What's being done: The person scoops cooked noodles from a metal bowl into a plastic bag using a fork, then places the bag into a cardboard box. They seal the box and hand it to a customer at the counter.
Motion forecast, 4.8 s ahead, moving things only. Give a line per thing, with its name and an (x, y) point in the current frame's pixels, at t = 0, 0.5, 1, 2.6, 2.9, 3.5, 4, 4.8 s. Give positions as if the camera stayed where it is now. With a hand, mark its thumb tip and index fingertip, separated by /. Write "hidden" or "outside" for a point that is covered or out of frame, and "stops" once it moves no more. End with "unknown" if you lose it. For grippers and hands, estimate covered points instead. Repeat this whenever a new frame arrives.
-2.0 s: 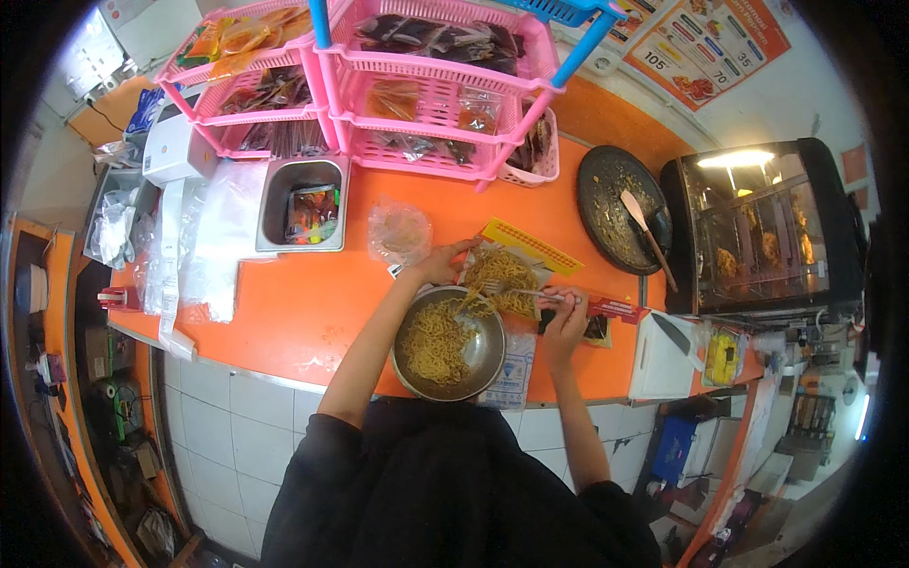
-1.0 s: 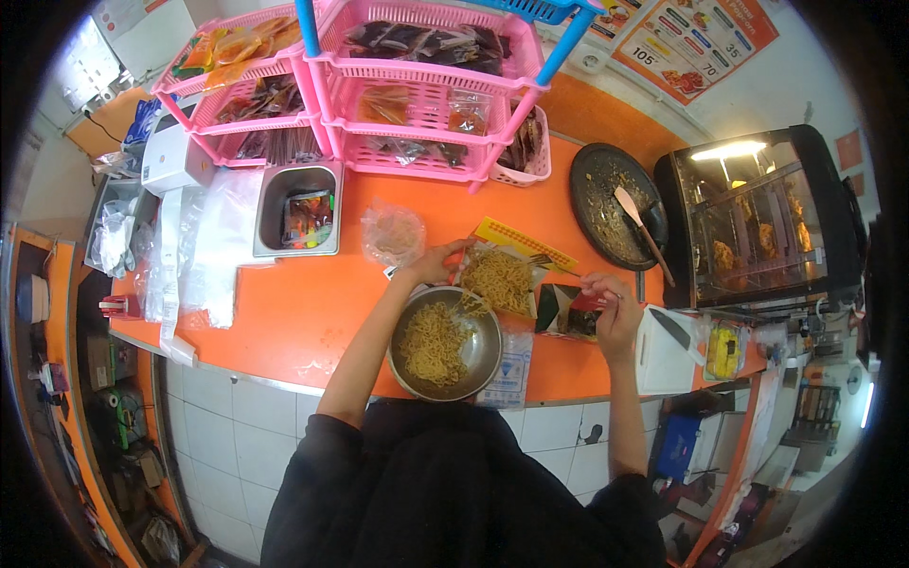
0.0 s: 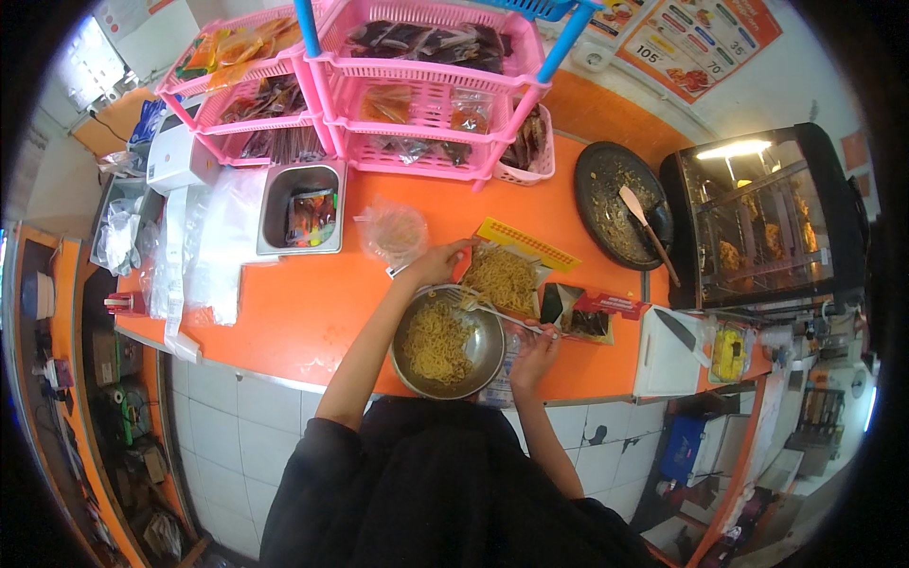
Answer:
steel bowl: (449, 342) (449, 342) (449, 342) (461, 285) (461, 288) (438, 308) (445, 304) (478, 263)
metal fork: (511, 319) (589, 280) (570, 279) (539, 282) (537, 289) (585, 258) (548, 284) (565, 297)
left hand: (458, 266)/(474, 242) (428, 291)/(437, 271) (389, 351)/(385, 338) (427, 321)/(409, 261) (430, 322)/(408, 266) (413, 362)/(380, 322) (412, 355)/(384, 310) (437, 319)/(417, 264)
right hand: (553, 328)/(545, 325) (638, 293)/(623, 290) (592, 294)/(585, 293) (574, 292)/(562, 287) (580, 283)/(570, 280) (644, 284)/(631, 278) (579, 305)/(577, 302) (625, 357)/(617, 340)

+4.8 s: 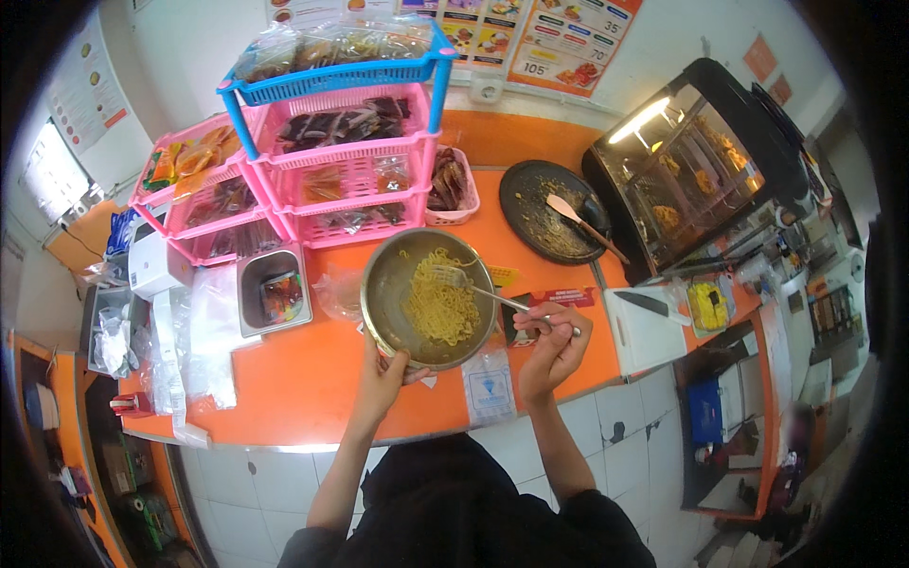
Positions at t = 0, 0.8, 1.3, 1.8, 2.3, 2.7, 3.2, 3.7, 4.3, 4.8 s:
steel bowl: (428, 298) (465, 284) (513, 356) (538, 345) (546, 329) (552, 317) (560, 311) (559, 311) (559, 317) (550, 331)
metal fork: (493, 295) (595, 300) (572, 331) (562, 353) (558, 336) (559, 313) (568, 315) (546, 329) (555, 321) (572, 318)
left hand: (404, 352)/(376, 311) (441, 354)/(407, 314) (506, 416)/(464, 394) (530, 386)/(490, 362) (539, 363)/(496, 338) (549, 341)/(504, 318) (559, 326)/(514, 303) (557, 328)/(515, 300) (555, 342)/(517, 308) (541, 360)/(503, 323)
right hand: (563, 327)/(552, 316) (655, 326)/(640, 311) (623, 333)/(612, 333) (603, 339)/(597, 340) (592, 322)/(582, 327) (599, 310)/(592, 311) (603, 312)/(595, 313) (583, 315)/(577, 316) (594, 313)/(586, 314) (601, 316)/(596, 315)

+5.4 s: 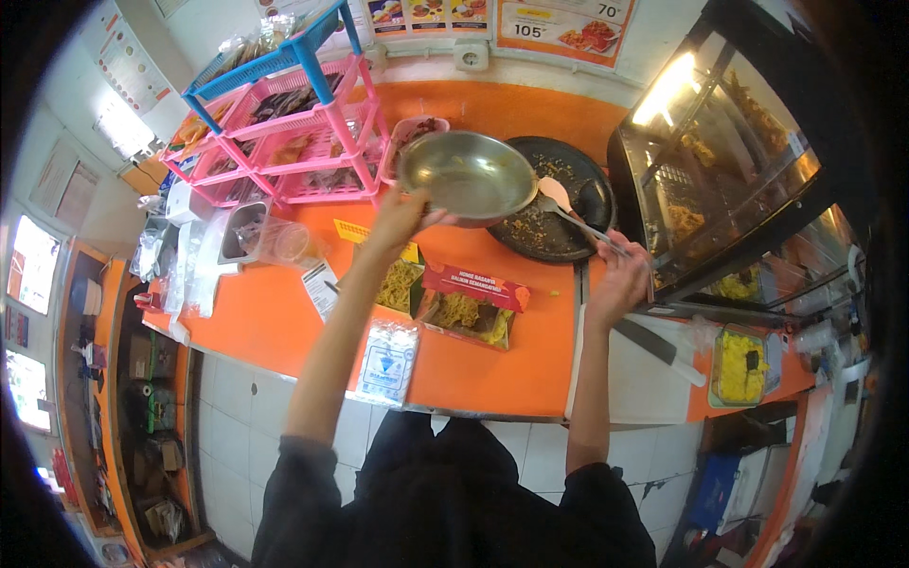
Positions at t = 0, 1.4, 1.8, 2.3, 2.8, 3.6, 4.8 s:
steel bowl: (467, 179) (521, 196) stops
metal fork: (579, 224) (537, 208) stops
red cardboard meal box: (470, 307) (478, 308) (475, 305) (476, 306) (491, 340) (460, 401) (472, 383)
left hand: (427, 193)/(424, 176) (445, 312)/(440, 306) (469, 313)/(461, 302) (348, 374)/(322, 364) (384, 469)/(400, 471) (415, 431)/(428, 400) (447, 347)/(441, 326)
right hand: (642, 261)/(630, 249) (499, 288)/(503, 271) (499, 287)/(503, 276) (510, 292)/(521, 288) (539, 354)/(545, 341) (520, 446)/(516, 416) (508, 379)/(507, 351)

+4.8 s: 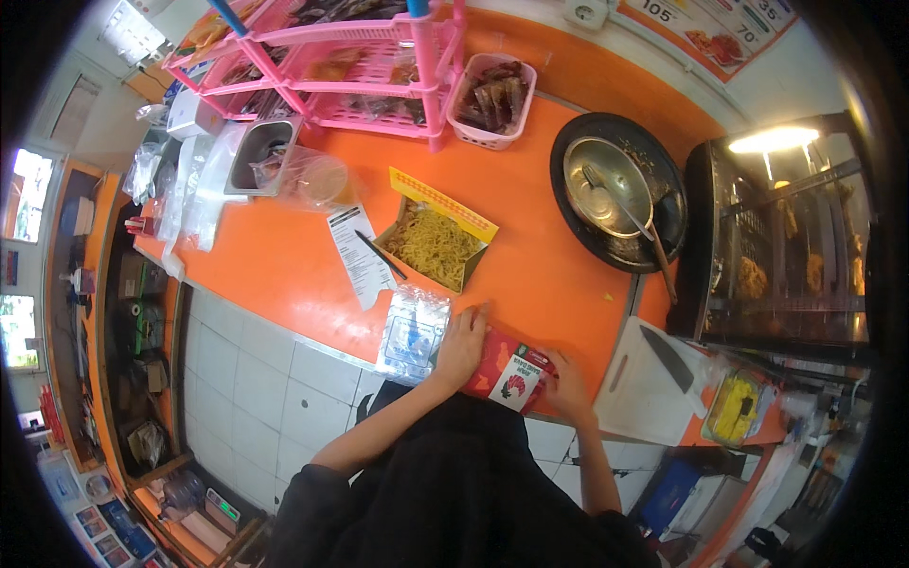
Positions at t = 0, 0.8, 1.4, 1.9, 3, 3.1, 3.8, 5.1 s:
yellow and white cardboard meal box: (435, 236) (486, 248) (497, 280) (489, 303) (496, 294) (496, 295) (487, 282) (487, 282)
left hand: (488, 331)/(485, 306) (512, 339)/(515, 324) (473, 348)/(482, 308) (440, 343)/(458, 288) (468, 256)/(465, 250) (468, 256)/(466, 251) (459, 401)/(465, 359) (481, 383)/(477, 346)
right hand: (543, 376)/(547, 346) (525, 275)/(533, 245) (543, 304)/(530, 286) (562, 362)/(543, 331) (544, 304)/(564, 285) (544, 305)/(564, 287) (519, 432)/(539, 389) (533, 429)/(570, 401)

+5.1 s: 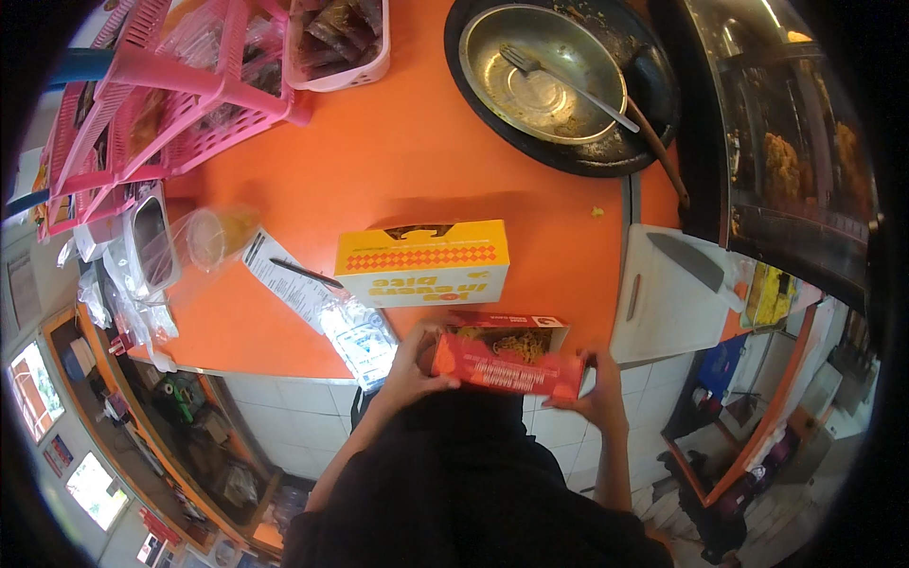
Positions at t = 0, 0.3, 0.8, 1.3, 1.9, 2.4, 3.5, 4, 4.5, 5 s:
red cardboard meal box: (506, 358) (503, 351) (496, 351) (502, 347) (503, 349) (505, 345) (422, 256) (428, 265) stops
yellow and white cardboard meal box: (423, 266) (423, 266) (423, 266) (430, 258) (435, 262) (441, 263) (375, 266) stops
clear plastic carrier bag: (138, 274) (138, 274) (138, 274) (138, 274) (138, 274) (138, 274) (138, 274) (138, 274) (173, 226) (153, 253)
left hand: (463, 383)/(447, 334) (467, 338)/(445, 311) (435, 323)/(411, 304) (398, 264)/(372, 213) (390, 270)/(368, 238) (412, 253)/(407, 234) (350, 269)/(339, 239) (229, 373)/(219, 362) (199, 391)/(198, 383) (178, 363)/(178, 354)
right hand: (542, 404)/(578, 359) (550, 344)/(566, 318) (499, 375)/(476, 326) (505, 378)/(476, 323) (501, 273)/(512, 229) (521, 395)/(492, 335) (450, 290)/(390, 203) (265, 379)/(264, 358) (173, 198)/(175, 192) (152, 208)/(149, 210)

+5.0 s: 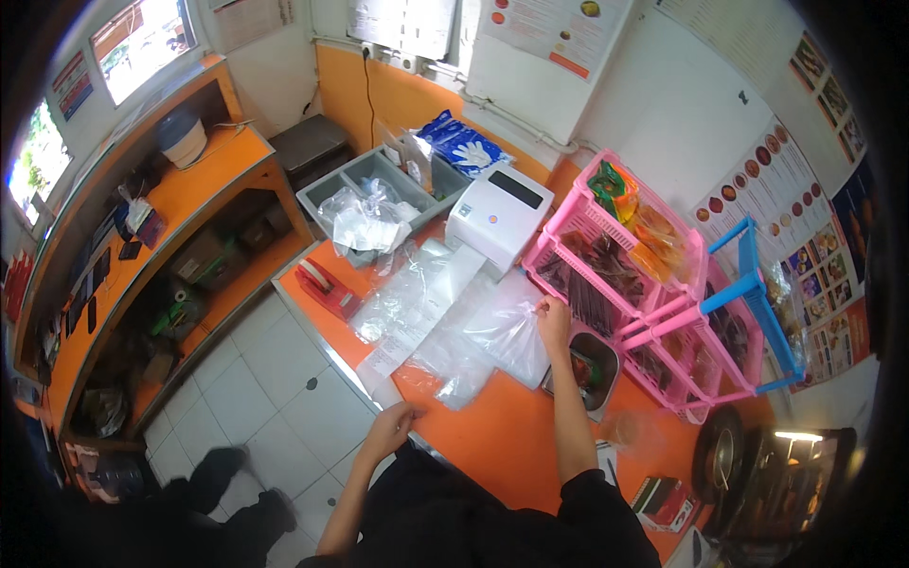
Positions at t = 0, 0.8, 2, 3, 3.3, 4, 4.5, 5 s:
clear plastic carrier bag: (504, 327) (616, 305) (325, 332) (386, 285) (375, 270) (379, 239) (447, 366) (593, 459)
left hand: (410, 415)/(421, 411) (557, 353)/(557, 340) (292, 325)/(293, 311) (346, 316)/(357, 302) (352, 303)/(355, 299) (330, 343)/(337, 326) (384, 303)/(391, 290) (544, 449)/(538, 440)
right hand: (544, 310)/(541, 306) (669, 263)/(672, 255) (382, 237)/(388, 211) (436, 266)/(435, 258) (406, 217)/(402, 215) (388, 250)/(401, 231) (424, 379)/(435, 352) (659, 532)/(682, 481)

